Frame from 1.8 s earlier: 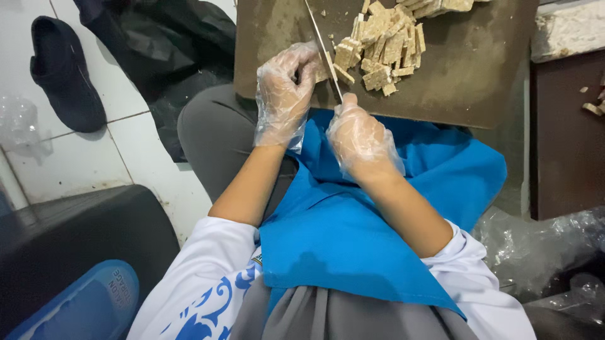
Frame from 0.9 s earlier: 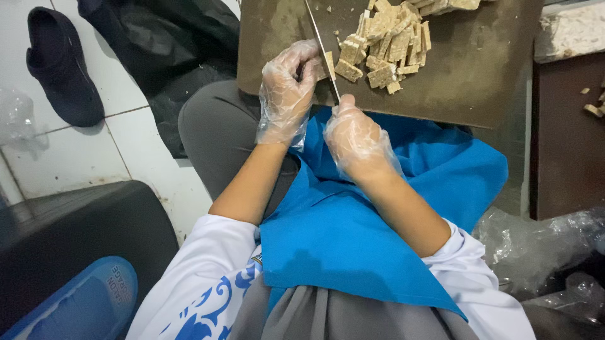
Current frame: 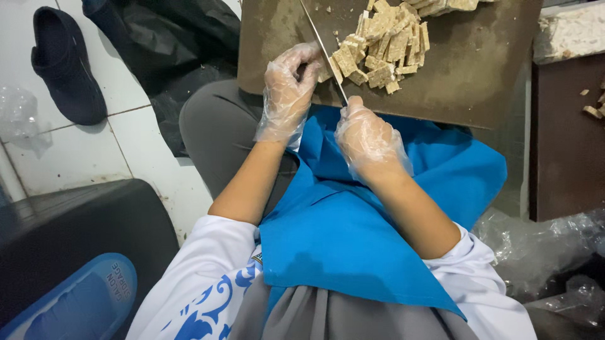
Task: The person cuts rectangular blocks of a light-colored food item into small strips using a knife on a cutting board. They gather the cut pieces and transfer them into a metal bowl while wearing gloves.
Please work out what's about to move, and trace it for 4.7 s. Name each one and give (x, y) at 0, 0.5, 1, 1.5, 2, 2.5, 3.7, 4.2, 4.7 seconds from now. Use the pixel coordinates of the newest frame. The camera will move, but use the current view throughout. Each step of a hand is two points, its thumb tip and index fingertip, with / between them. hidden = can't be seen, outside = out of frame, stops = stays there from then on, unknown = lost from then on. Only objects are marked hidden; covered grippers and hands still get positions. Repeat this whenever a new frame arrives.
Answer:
kitchen knife with white handle: (331, 66) (332, 57) (324, 61) (326, 67) (316, 61) (372, 42) (432, 44) (344, 59) (341, 51)
rectangular tempeh slab: hidden hidden hidden hidden hidden hidden outside (319, 27) (316, 60)
left hand: (317, 64)/(317, 49) (315, 63)/(312, 53) (317, 66)/(316, 62) (311, 67)/(312, 60) (315, 68)/(314, 61) (338, 21)/(337, 10) outside (300, 39)/(311, 19) (319, 83)/(308, 26)
right hand: (343, 117)/(351, 117) (340, 100)/(349, 101) (335, 106)/(344, 104) (338, 112)/(341, 116) (330, 102)/(337, 99) (369, 75)/(365, 53) (422, 89)/(421, 70) (346, 101)/(344, 99) (345, 100)/(352, 97)

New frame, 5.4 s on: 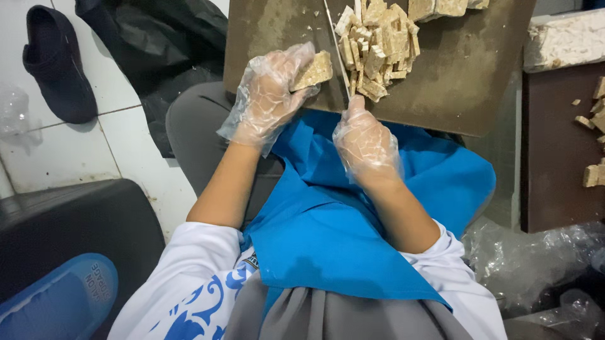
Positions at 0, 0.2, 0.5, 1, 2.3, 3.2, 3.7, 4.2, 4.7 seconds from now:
kitchen knife with white handle: (341, 64) (339, 68) (336, 70) (333, 54) (331, 63) (327, 67) (327, 60) (318, 59) (318, 65)
left hand: (314, 87)/(314, 46) (317, 86)/(314, 47) (316, 84)/(313, 47) (322, 89)/(317, 47) (316, 73)/(314, 45) (316, 75)/(311, 48) (306, 70)/(306, 55) (307, 70)/(302, 55) (308, 70)/(303, 60)
right hand: (343, 120)/(352, 115) (343, 123)/(353, 120) (343, 124)/(350, 122) (339, 102)/(346, 97) (338, 112)/(348, 108) (335, 116)/(344, 113) (331, 108)/(342, 105) (329, 101)/(338, 91) (325, 111)/(335, 110)

